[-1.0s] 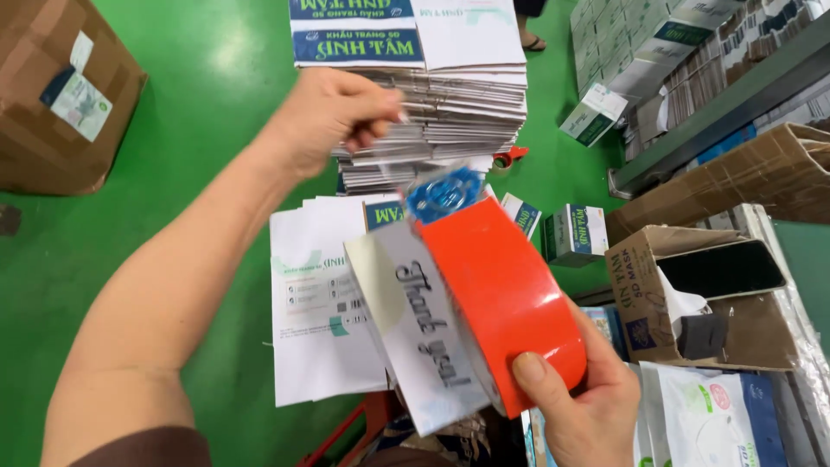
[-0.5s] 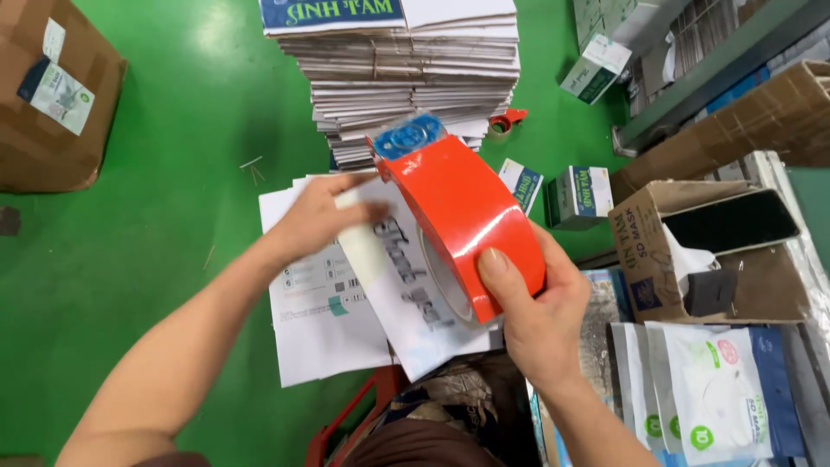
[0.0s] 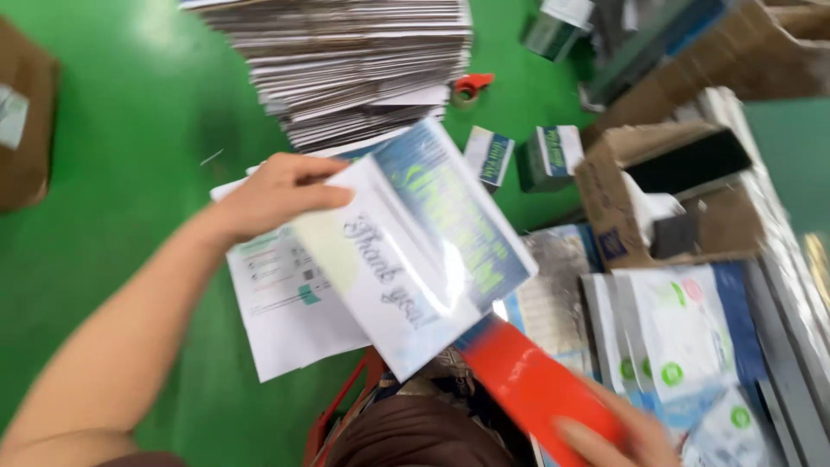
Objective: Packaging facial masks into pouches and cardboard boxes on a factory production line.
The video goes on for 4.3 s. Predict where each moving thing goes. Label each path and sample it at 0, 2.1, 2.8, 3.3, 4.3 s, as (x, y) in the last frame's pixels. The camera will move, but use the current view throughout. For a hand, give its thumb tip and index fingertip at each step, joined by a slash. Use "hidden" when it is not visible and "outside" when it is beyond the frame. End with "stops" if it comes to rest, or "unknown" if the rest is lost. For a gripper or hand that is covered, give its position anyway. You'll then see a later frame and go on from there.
printed cardboard mask box: (412, 246) hidden (531, 252) stops
white and blue mask pouch: hidden (694, 461) (694, 461) (694, 461) (711, 465)
left hand: (345, 184)/(352, 163) (635, 441)/(660, 396) outside outside outside

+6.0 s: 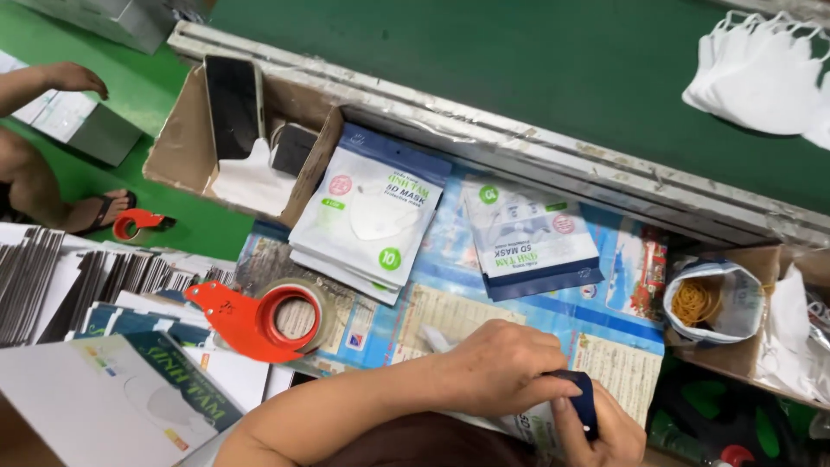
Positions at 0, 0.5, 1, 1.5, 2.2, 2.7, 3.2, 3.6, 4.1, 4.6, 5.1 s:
bunch of white masks: (755, 78) (755, 78) (755, 78) (586, 154) (534, 355) (533, 420) (610, 341) (591, 313) (567, 392) hidden hidden
white and blue mask pouch: (545, 409) (538, 376) (362, 210) (357, 203) stops
white and blue mask pouch: (532, 237) (532, 237) (532, 237) (532, 237) (532, 237) (532, 237) (527, 237) (545, 238) (537, 305) (550, 407) (554, 412)
left hand: (569, 392)/(545, 379) (532, 356)/(520, 309) (363, 190)/(330, 131) (489, 236)/(460, 161) (492, 391)/(513, 341) (512, 399)/(541, 379) (528, 296)/(530, 291) (552, 298)/(547, 290) (588, 373)/(582, 343) (580, 423)/(601, 360) (578, 402)/(562, 391)
right hand: (560, 395)/(566, 376) (590, 410)/(588, 393) (607, 111)/(683, 35) (614, 202)/(623, 163) (570, 388)/(562, 369) (531, 388)/(541, 340) (570, 342)/(570, 322) (563, 316)/(570, 300) (537, 413)/(543, 383) (556, 425)/(559, 408) (562, 412)/(563, 397)

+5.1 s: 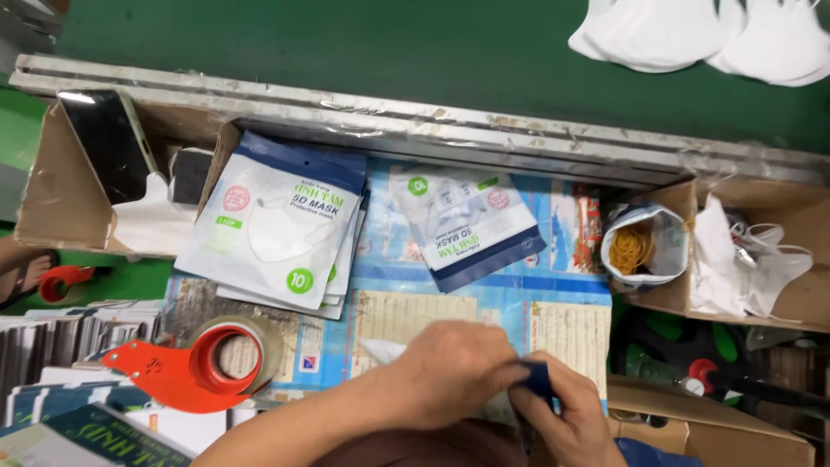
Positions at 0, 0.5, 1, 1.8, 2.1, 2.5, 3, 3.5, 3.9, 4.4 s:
bunch of white masks: (646, 32) (646, 32) (646, 32) (450, 305) (513, 322) (470, 348) (493, 324) (502, 365) (558, 295) (551, 301)
white and blue mask pouch: (506, 387) (487, 338) (270, 211) (250, 207) stops
left hand: (522, 375)/(507, 366) (469, 308)/(459, 285) (265, 196)/(194, 147) (454, 322)/(454, 298) (412, 340)/(449, 280) (454, 366)/(462, 332) (450, 404)/(470, 354) (491, 330)/(496, 320) (483, 266)/(483, 264) (496, 275)/(499, 265)
right hand: (520, 379)/(519, 364) (524, 368)/(524, 366) (516, 64)/outside (460, 339)/(474, 279) (507, 350)/(520, 314) (468, 352)/(471, 321) (502, 379)/(507, 345) (501, 353)/(497, 315) (527, 306)/(530, 284) (523, 306)/(533, 282)

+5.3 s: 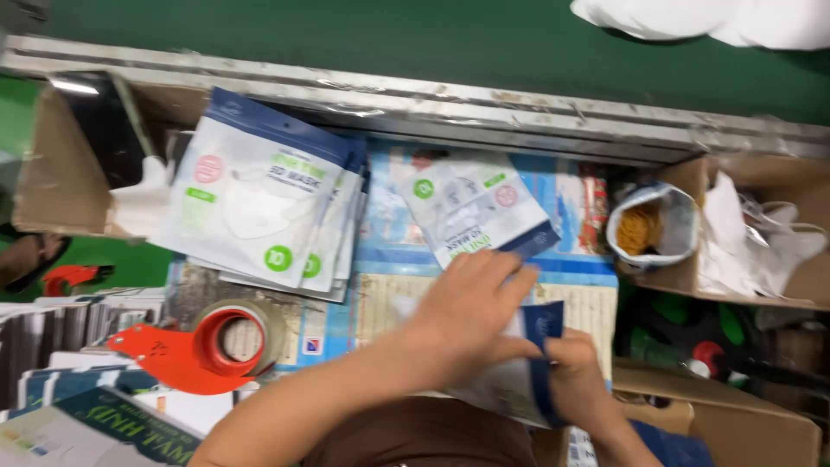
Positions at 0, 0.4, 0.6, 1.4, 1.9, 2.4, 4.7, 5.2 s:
bunch of white masks: (648, 16) (648, 16) (648, 16) outside (456, 314) (474, 339) hidden hidden
white and blue mask pouch: (512, 363) (504, 356) (478, 336) (243, 193) (225, 175) stops
white and blue mask pouch: (477, 208) (477, 208) (477, 208) (477, 208) (477, 208) (477, 208) (473, 209) (486, 274)
left hand: (535, 364)/(534, 307) (513, 335)/(504, 327) (483, 302)/(474, 282) (245, 163)/(175, 104) (444, 316)/(452, 284) (444, 376)/(453, 324) (511, 271)/(497, 271) unknown
right hand: (546, 362)/(542, 362) (522, 354)/(524, 347) (524, 361)/(526, 364) (623, 27)/outside (489, 337)/(494, 275) (493, 359)/(490, 333) unknown

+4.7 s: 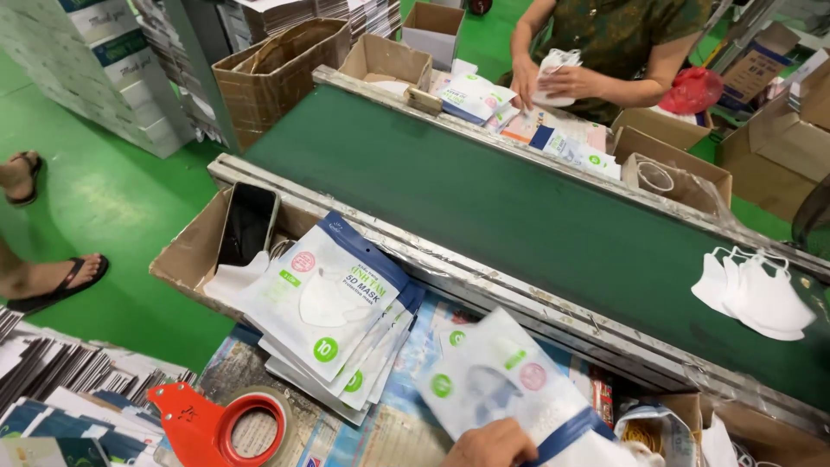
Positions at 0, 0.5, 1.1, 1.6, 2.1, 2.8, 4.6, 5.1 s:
white and blue mask pouch: (512, 387) (514, 454) outside outside (337, 307) (390, 381) outside outside
stack of filled mask pouches: (366, 363) (366, 363) (366, 363) (366, 363) (366, 363) (423, 346) outside outside

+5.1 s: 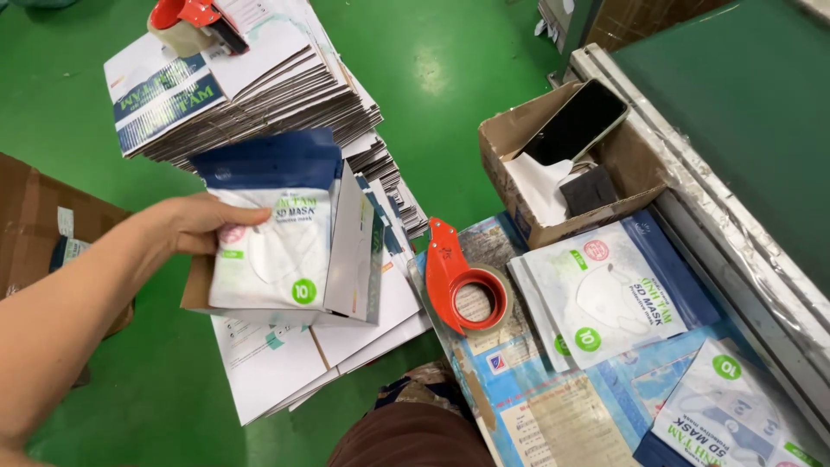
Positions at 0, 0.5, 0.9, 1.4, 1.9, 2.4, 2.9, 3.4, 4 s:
white and blue mask pouch: (270, 233) (293, 268) hidden hidden hidden hidden hidden hidden hidden
stack of filled mask pouches: (272, 214) (296, 263) hidden hidden hidden hidden hidden hidden hidden
white and blue mask pouch: (720, 415) (720, 415) (720, 415) (720, 415) (729, 428) (737, 440) (745, 452) (754, 453) (703, 401)
left hand: (266, 213)/(274, 215) (339, 249)/(331, 237) (471, 269)/(478, 252) (463, 340)/(470, 325) outside/(740, 459) (738, 435)/(768, 385) outside outside outside/(724, 454)

